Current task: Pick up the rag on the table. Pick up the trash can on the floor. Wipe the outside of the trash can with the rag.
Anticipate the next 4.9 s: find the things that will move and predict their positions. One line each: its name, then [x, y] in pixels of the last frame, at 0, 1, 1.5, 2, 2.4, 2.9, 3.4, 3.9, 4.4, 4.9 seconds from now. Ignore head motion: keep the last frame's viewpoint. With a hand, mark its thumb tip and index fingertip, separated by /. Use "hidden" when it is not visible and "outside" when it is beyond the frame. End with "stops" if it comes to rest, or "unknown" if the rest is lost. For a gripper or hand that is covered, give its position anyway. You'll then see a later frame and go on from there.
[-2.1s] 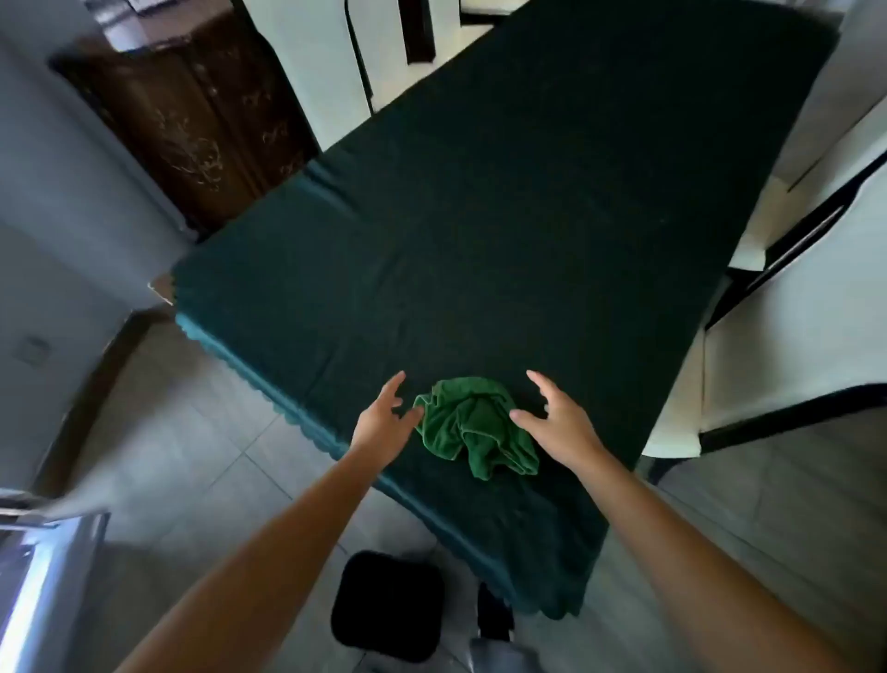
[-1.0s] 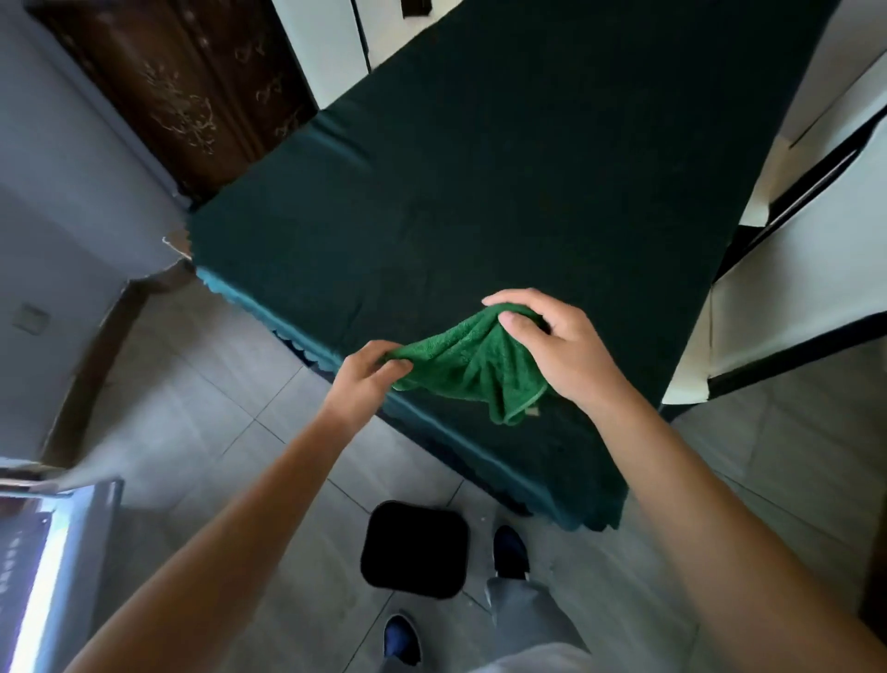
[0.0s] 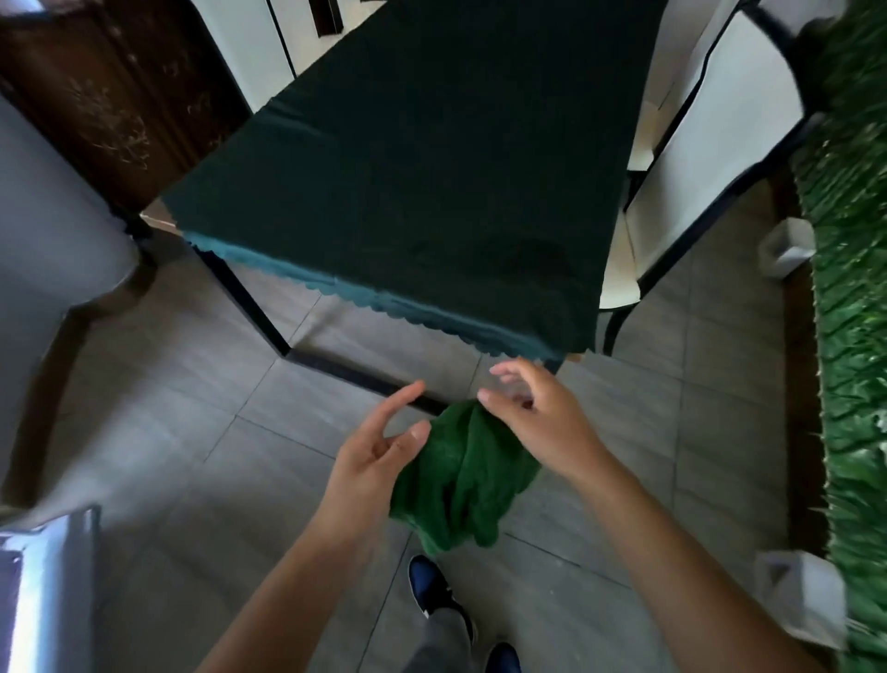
green rag: [460, 472] [425, 517] [465, 502] [476, 510] [491, 511] [488, 515] [492, 518] [456, 515] [439, 526] [495, 509]
black trash can: [425, 472] [425, 472] [425, 472] [425, 472] [426, 484] [439, 525] [439, 521] [442, 517] [447, 512] [442, 520]
left hand: [424, 430]/[423, 387] [416, 492]/[416, 483] [466, 479]/[465, 481] [448, 496]/[443, 476] [429, 504]/[426, 497] [422, 506]/[424, 510] [419, 503]/[422, 511] [418, 497]/[424, 513] [417, 501]/[418, 514] [415, 505]/[420, 513]
right hand: [477, 390]/[484, 375] [427, 501]/[434, 494] [476, 492]/[481, 479] [477, 497]/[485, 486] [498, 497]/[507, 486] [491, 499]/[501, 489] [492, 518]/[507, 507] [453, 520]/[464, 501] [440, 531]/[440, 510] [494, 510]/[505, 495]

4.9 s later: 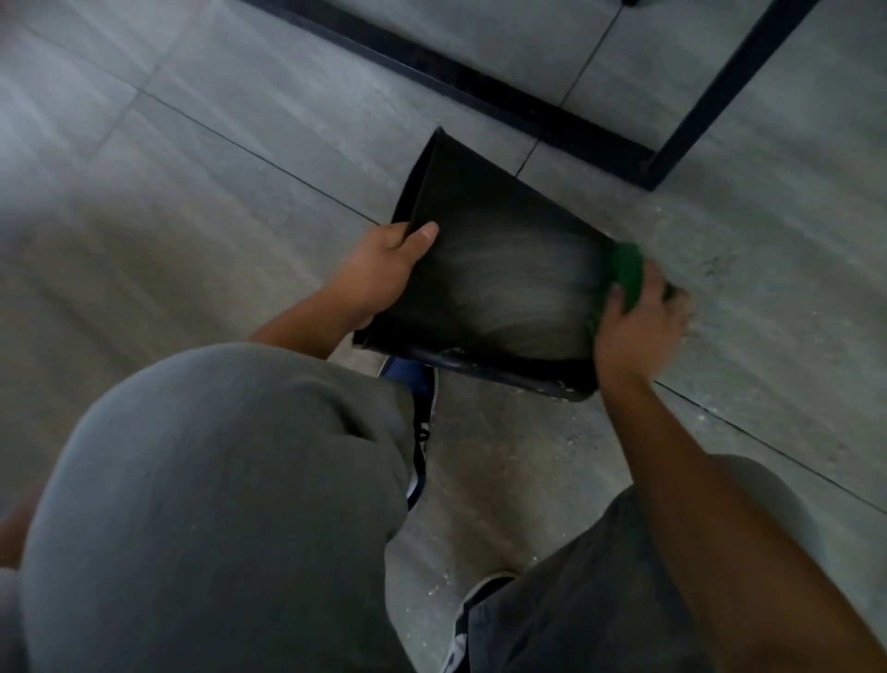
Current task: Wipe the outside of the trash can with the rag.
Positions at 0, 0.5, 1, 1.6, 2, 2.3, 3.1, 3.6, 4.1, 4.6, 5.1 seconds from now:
green rag: [621, 280] [612, 275] [556, 284] [580, 254] [588, 265] [504, 251] [549, 233] [588, 238] [495, 241] [485, 250] [571, 264]
black trash can: [492, 275] [489, 273] [485, 277] [476, 273] [480, 273] [492, 269] [485, 267] [482, 263] [488, 256] [480, 251] [475, 247]
left hand: [429, 220]/[440, 244] [423, 216]/[437, 241] [425, 219]/[437, 244] [422, 222]/[436, 252] [412, 220]/[425, 253] [405, 214]/[421, 261] [421, 226]/[428, 255] [406, 199]/[432, 225] [408, 184]/[437, 211] [396, 196]/[425, 218] [391, 186]/[424, 209]
right hand: [617, 284]/[649, 257] [604, 289]/[634, 264] [565, 283]/[599, 250] [550, 217]/[572, 194] [569, 256]/[597, 231] [477, 256]/[493, 218] [516, 221]/[532, 189] [545, 207]/[566, 182] [452, 242]/[464, 203] [450, 265]/[458, 226] [548, 250]/[558, 224]

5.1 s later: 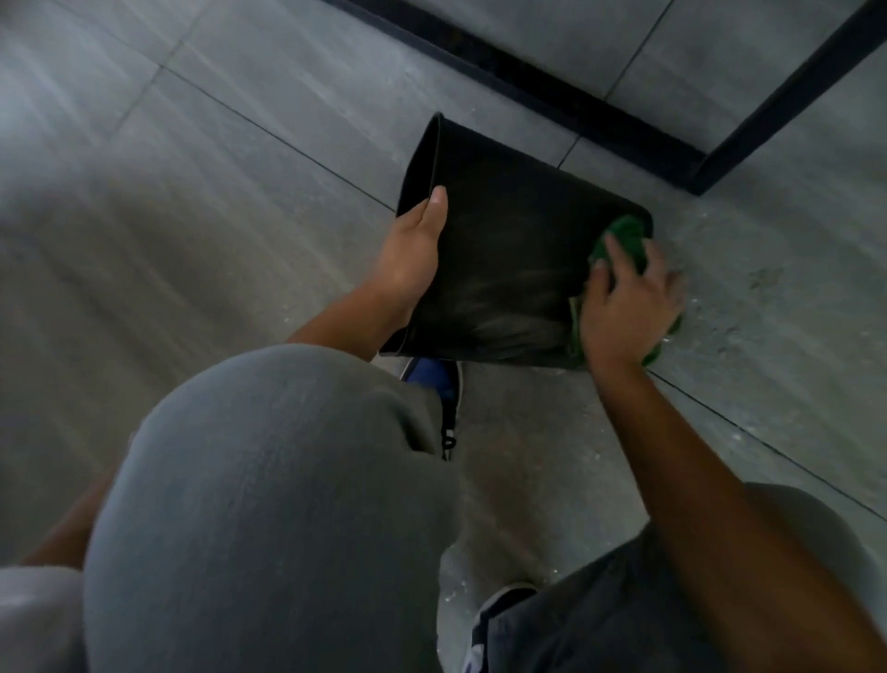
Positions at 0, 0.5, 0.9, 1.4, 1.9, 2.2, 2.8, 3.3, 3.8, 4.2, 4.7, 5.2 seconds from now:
green rag: [621, 278] [496, 285] [525, 305] [555, 290] [610, 299] [555, 250] [544, 260] [614, 323] [661, 336] [690, 351] [556, 245] [536, 268]
black trash can: [516, 253] [531, 252] [527, 247] [522, 256] [518, 252] [514, 259] [522, 259] [521, 255] [541, 266] [542, 294] [556, 289] [570, 286]
left hand: [436, 187]/[469, 212] [440, 194]/[472, 228] [441, 191]/[472, 218] [438, 207]/[466, 229] [441, 201]/[468, 221] [447, 194]/[481, 228] [451, 187]/[492, 222] [453, 171]/[461, 209] [491, 272]/[476, 290] [491, 244]/[496, 264] [481, 168]/[516, 224] [471, 165]/[502, 214]
right hand: [598, 261]/[609, 233] [466, 284]/[469, 253] [507, 308]/[510, 276] [565, 271]/[566, 244] [619, 284]/[620, 265] [582, 198]/[569, 170] [522, 250]/[544, 203] [610, 306]/[631, 260] [676, 305]/[714, 273] [720, 306]/[720, 271] [532, 248]/[539, 194] [462, 257]/[467, 213]

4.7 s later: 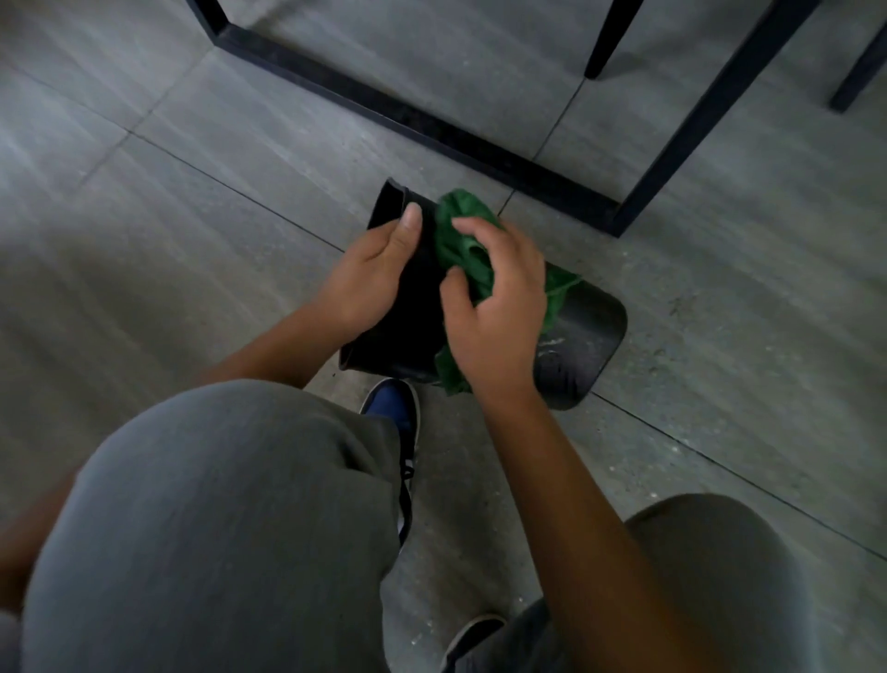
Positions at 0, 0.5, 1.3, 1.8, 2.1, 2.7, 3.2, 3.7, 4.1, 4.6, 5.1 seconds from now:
green rag: [478, 271] [465, 292] [524, 296] [469, 312] [571, 317] [542, 290] [534, 293] [596, 315] [530, 302] [419, 308] [527, 302]
black trash can: [482, 308] [497, 308] [489, 284] [502, 295] [486, 307] [483, 288] [494, 284] [485, 283] [490, 288] [489, 291] [471, 291]
left hand: [411, 210]/[444, 255] [406, 208]/[436, 248] [395, 203]/[418, 237] [404, 205]/[426, 243] [393, 211]/[411, 247] [423, 256]/[437, 269] [425, 244]/[438, 266] [413, 230]/[430, 254] [417, 242]/[434, 270] [397, 252]/[420, 274] [392, 247]/[414, 265]
right hand: [459, 273]/[461, 229] [400, 284]/[403, 247] [508, 291]/[519, 270] [447, 336]/[452, 311] [559, 306]/[573, 288] [569, 246]/[568, 226] [533, 302]/[541, 273] [603, 314]/[623, 283] [520, 290]/[546, 279] [399, 329]/[416, 292] [519, 299]/[545, 280]

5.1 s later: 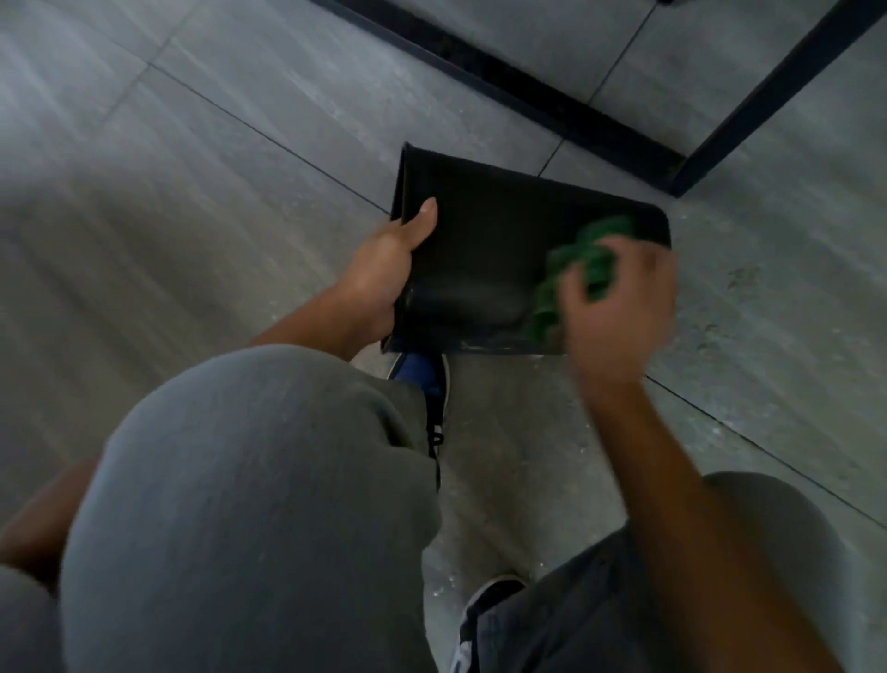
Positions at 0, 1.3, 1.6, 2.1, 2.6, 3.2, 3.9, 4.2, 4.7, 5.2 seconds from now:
green rag: [582, 272] [620, 284] [614, 281] [626, 292] [739, 305] [617, 305] [580, 289] [580, 227] [588, 278] [572, 313]
black trash can: [521, 258] [544, 255] [518, 258] [503, 257] [524, 300] [497, 293] [494, 279] [497, 281] [491, 288] [509, 278]
left hand: [436, 204]/[458, 226] [466, 215]/[483, 200] [483, 144]/[472, 129] [439, 292]/[441, 269] [463, 211]/[465, 232] [454, 213]/[463, 218] [448, 187]/[457, 224] [440, 193]/[464, 233] [423, 199]/[449, 243] [449, 187]/[471, 242]
right hand: [574, 268]/[604, 247] [621, 259]/[650, 235] [612, 261]/[640, 235] [628, 270]/[661, 247] [792, 257]/[808, 236] [621, 289]/[652, 276] [546, 289]/[562, 269] [560, 219]/[593, 191] [568, 279]/[591, 257] [526, 304]/[553, 276]

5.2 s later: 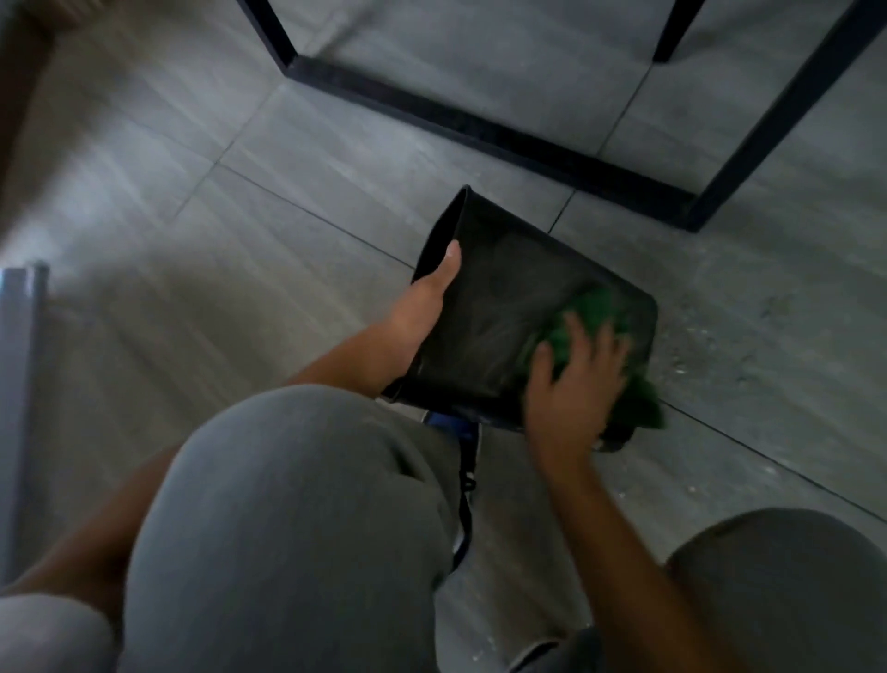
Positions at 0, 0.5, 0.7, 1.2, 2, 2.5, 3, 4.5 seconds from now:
green rag: [589, 350] [524, 318] [620, 302] [627, 320] [597, 316] [506, 297] [571, 319] [480, 308]
black trash can: [524, 319] [525, 325] [504, 327] [505, 332] [508, 325] [517, 320] [500, 328] [502, 314]
left hand: [461, 242]/[486, 288] [461, 244]/[495, 285] [444, 245]/[474, 284] [457, 245]/[477, 288] [457, 247]/[476, 292] [468, 241]/[486, 280] [448, 249]/[469, 289] [432, 247]/[460, 274]
right hand: [543, 343]/[568, 315] [483, 326]/[500, 291] [601, 297]/[627, 282] [614, 321]/[641, 307] [565, 335]/[592, 303] [483, 279]/[489, 265] [584, 288]/[590, 285] [469, 282]/[478, 280]

